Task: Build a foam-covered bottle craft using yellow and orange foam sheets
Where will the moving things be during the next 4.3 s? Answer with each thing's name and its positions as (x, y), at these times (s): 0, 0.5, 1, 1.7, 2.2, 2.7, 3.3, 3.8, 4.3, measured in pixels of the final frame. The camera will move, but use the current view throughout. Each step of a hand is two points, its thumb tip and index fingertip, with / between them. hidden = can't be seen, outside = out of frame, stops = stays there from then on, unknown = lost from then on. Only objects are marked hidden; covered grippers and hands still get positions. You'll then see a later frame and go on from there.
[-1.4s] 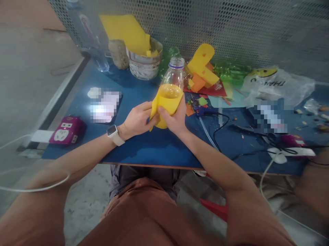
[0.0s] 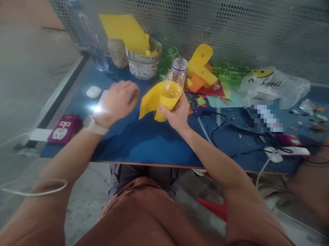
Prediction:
left hand: (135, 94)/(136, 96) (105, 92)/(108, 92) (107, 91)/(103, 94) (102, 101)/(105, 101) (103, 103)/(106, 102) (102, 100)/(106, 101) (100, 103)/(102, 101) (100, 103)/(99, 100) (101, 101)/(100, 95)

